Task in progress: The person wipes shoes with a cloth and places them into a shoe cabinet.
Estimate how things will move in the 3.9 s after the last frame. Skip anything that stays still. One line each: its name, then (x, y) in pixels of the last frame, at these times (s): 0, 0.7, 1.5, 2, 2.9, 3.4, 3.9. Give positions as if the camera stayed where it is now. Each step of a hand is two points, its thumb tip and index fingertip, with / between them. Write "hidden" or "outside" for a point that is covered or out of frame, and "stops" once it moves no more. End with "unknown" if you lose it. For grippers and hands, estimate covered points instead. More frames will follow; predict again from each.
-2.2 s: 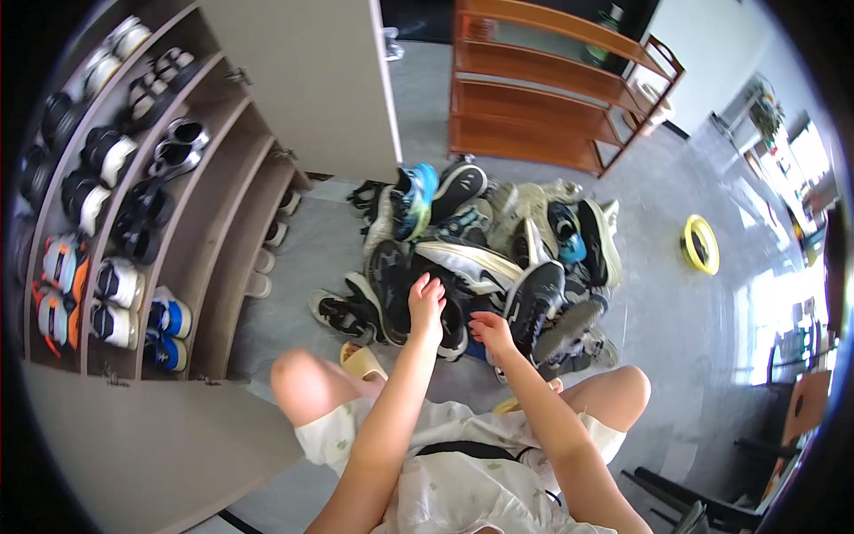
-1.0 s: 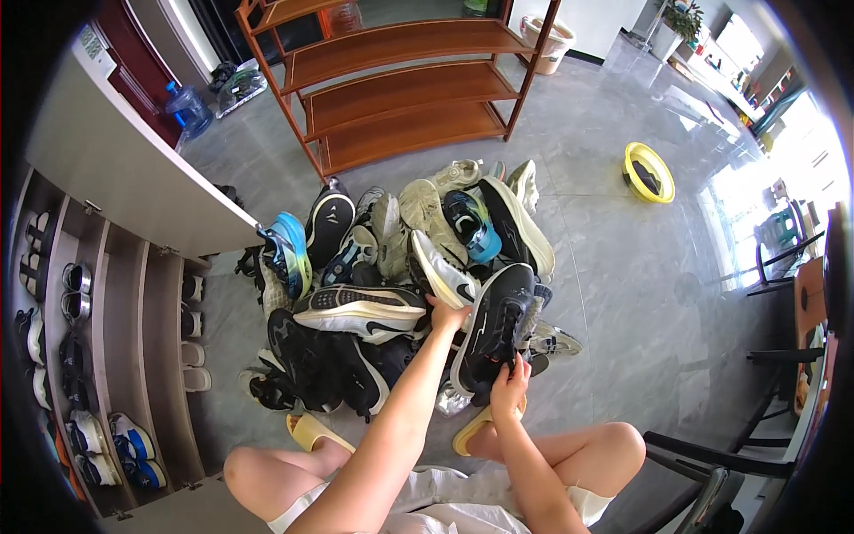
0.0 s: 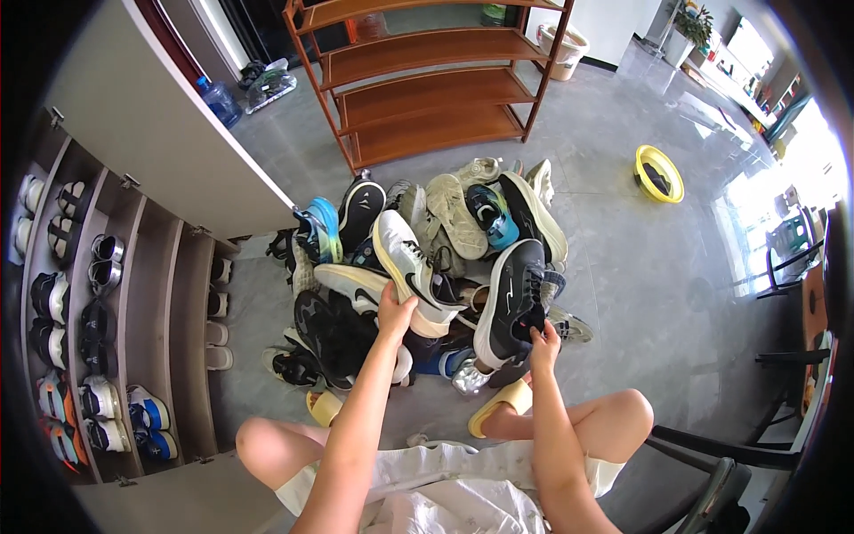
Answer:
white Nike sneaker with black laces: (415, 272) (489, 321) (443, 363) (397, 383) (360, 374) (372, 370) (364, 392)
grey-purple cloth: hidden (414, 353) (330, 403) (347, 497) (294, 472) (252, 425) (293, 429)
left hand: (414, 297)/(393, 278) (431, 369)/(426, 350) (331, 413)/(317, 406) (347, 500)/(339, 491) (285, 461)/(267, 446) (252, 433)/(239, 427) (302, 456)/(290, 440)
right hand: (529, 327)/(538, 316) (504, 368)/(503, 355) (450, 427)/(477, 387) (408, 488)/(425, 448) (377, 476)/(380, 438) (387, 464)/(389, 427) (379, 486)/(373, 455)

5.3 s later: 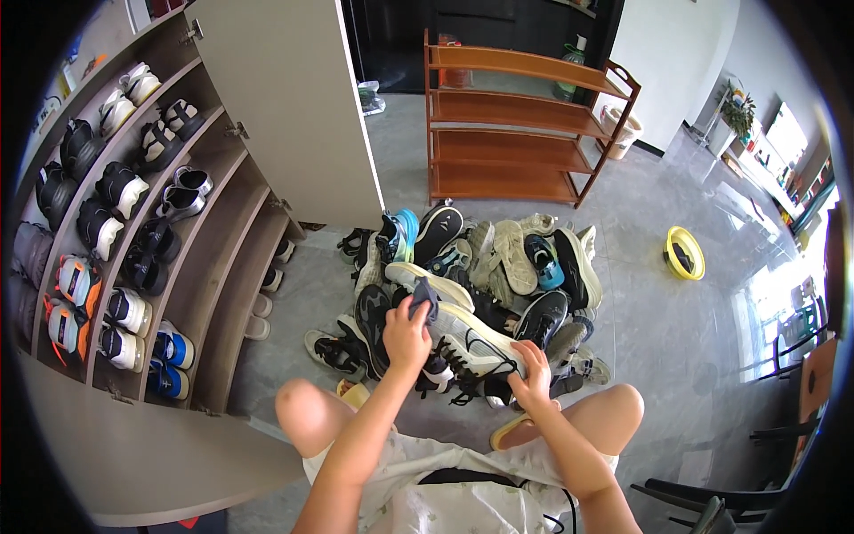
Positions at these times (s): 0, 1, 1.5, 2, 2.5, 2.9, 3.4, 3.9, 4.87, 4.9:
grey-purple cloth: (424, 299) (447, 324) (450, 326) (456, 333) (470, 337) (468, 330) (483, 331) (471, 329) (454, 328) (440, 309)
left hand: (425, 327)/(432, 305) (440, 347)/(455, 326) (441, 354)/(457, 331) (446, 364)/(461, 342) (455, 369)/(473, 346) (456, 362)/(474, 338) (471, 367)/(489, 344) (462, 359)/(476, 336) (447, 358)/(463, 338) (435, 344)/(448, 322)
right hand: (513, 375)/(515, 344) (515, 369)/(508, 341) (514, 373)/(503, 353) (505, 374)/(491, 365) (506, 367)/(486, 363) (509, 369)/(493, 367) (514, 366)/(499, 367) (514, 360)/(490, 359) stops

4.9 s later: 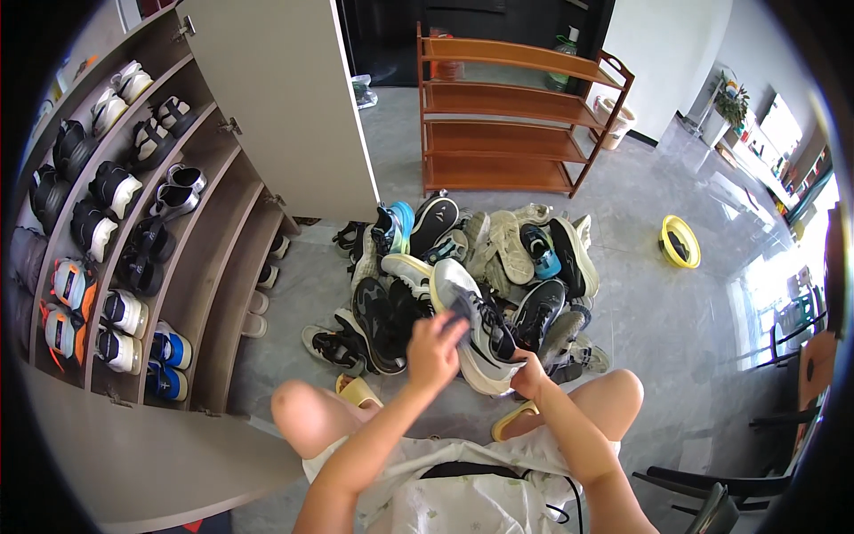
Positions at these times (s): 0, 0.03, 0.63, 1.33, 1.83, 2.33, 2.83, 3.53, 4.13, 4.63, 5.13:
white Nike sneaker with black laces: (476, 327) (479, 328) (464, 350) (453, 335) (456, 336) (462, 341) (452, 342) (463, 349) (463, 345) (468, 336) (464, 342)
grey-purple cloth: (459, 315) (444, 297) (408, 291) (429, 313) (434, 322) (454, 325) (481, 342) (444, 313) (409, 300) (417, 300) (400, 296)
left hand: (452, 346)/(468, 325) (439, 332)/(453, 310) (403, 317)/(413, 292) (426, 346)/(439, 323) (429, 346)/(445, 325) (446, 356)/(464, 337) (469, 373)/(485, 355) (434, 343)/(448, 322) (407, 327)/(416, 302) (413, 332)/(423, 305) (402, 326)/(410, 300)
right hand: (511, 353)/(493, 348) (510, 354)/(493, 348) (502, 369)/(485, 356) (498, 380)/(483, 351) (498, 377)/(485, 351) (500, 377)/(493, 350) (494, 382)/(498, 354) (503, 382)/(505, 354) (511, 381)/(515, 355) (517, 380)/(511, 351) (519, 378)/(506, 356)

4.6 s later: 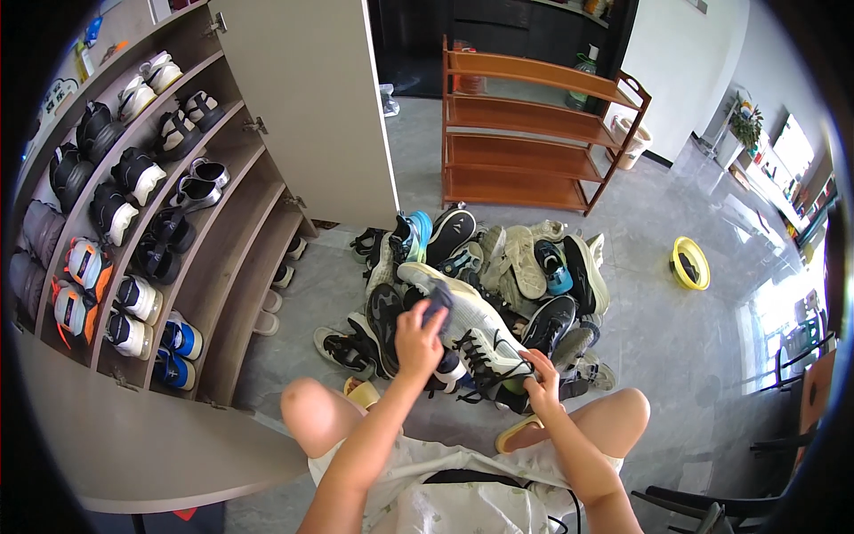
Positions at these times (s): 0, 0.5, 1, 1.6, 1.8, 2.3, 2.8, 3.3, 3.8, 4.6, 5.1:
white Nike sneaker with black laces: (483, 340) (479, 347) (483, 349) (505, 340) (509, 336) (502, 343) (514, 333) (520, 334) (498, 344) (485, 344) (483, 346)
grey-purple cloth: (438, 304) (423, 300) (435, 301) (496, 341) (517, 358) (528, 358) (540, 367) (541, 361) (494, 321) (472, 322) (445, 309)
left hand: (432, 334)/(444, 309) (423, 328)/(432, 303) (434, 330)/(443, 306) (487, 367)/(506, 346) (504, 384)/(526, 369) (511, 387)/(531, 371) (521, 391)/(543, 377) (522, 389)/(544, 375) (481, 348)/(495, 328) (461, 350)/(475, 331) (442, 334)/(451, 313)
right hand: (527, 383)/(523, 356) (529, 381)/(518, 361) (529, 381)/(508, 367) (538, 359)/(514, 355) (543, 357)/(522, 353) (532, 363)/(513, 361) (545, 350)/(524, 349) (545, 349)/(526, 347) (531, 370)/(520, 359) (520, 381)/(509, 359) (515, 383)/(510, 356)

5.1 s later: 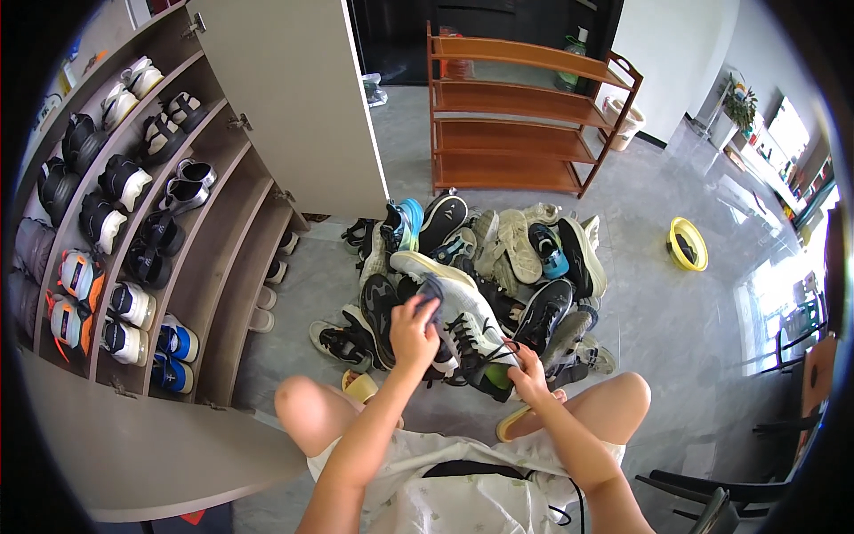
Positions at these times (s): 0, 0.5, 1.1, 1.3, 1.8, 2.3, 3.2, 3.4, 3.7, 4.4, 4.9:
white Nike sneaker with black laces: (474, 334) (477, 335) (480, 349) (468, 342) (482, 349) (483, 338) (490, 337) (483, 334) (497, 332) (515, 299) (504, 327)
grey-purple cloth: (430, 296) (469, 309) (444, 301) (495, 331) (472, 310) (439, 295) (477, 331) (430, 295) (497, 333) (498, 332) (506, 346)
left hand: (428, 323)/(437, 301) (453, 342)/(470, 322) (438, 329)/(449, 309) (485, 362)/(503, 346) (461, 342)/(477, 320) (438, 328)/(451, 304) (465, 359)/(485, 339) (424, 326)/(437, 303) (472, 359)/(491, 339) (500, 355)/(509, 334) (493, 367)/(513, 351)
right hand: (509, 373)/(503, 344) (510, 375)/(516, 340) (508, 384)/(510, 352) (502, 384)/(503, 354) (513, 385)/(512, 355) (526, 381)/(528, 351) (538, 379)/(528, 346) (536, 378)/(524, 346) (535, 365)/(520, 349) (546, 319)/(527, 315) (533, 328)/(510, 324)

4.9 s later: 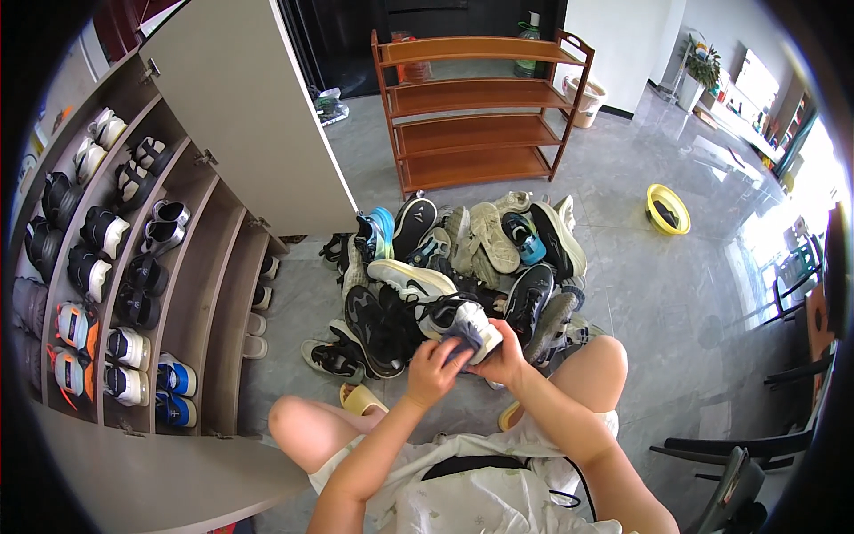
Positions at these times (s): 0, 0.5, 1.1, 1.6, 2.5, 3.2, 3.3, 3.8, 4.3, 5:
white Nike sneaker with black laces: (460, 323) (485, 304) (477, 310) (445, 321) (427, 336) (429, 352) (431, 345) (422, 363) (428, 345) (446, 330)
grey-purple cloth: (460, 342) (443, 322) (490, 344) (453, 336) (442, 346) (382, 305) (408, 320) (374, 315) (428, 333) (458, 366)
left hand: (452, 364)/(467, 345) (446, 351)/(449, 327) (478, 377)/(496, 358) (440, 361)/(456, 341) (431, 370)/(447, 357) (386, 331)/(390, 309) (407, 349)/(416, 329) (382, 341)/(385, 320) (427, 363)/(436, 345) (448, 394)/(463, 379)
right hand: (490, 320)/(466, 319) (504, 312)/(501, 301) (498, 325)/(500, 305) (468, 354)/(468, 319) (452, 366)/(451, 333) (454, 374)/(448, 335) (454, 371)/(450, 335) (454, 390)/(445, 351) (448, 363)/(451, 340) (469, 344)/(471, 327)

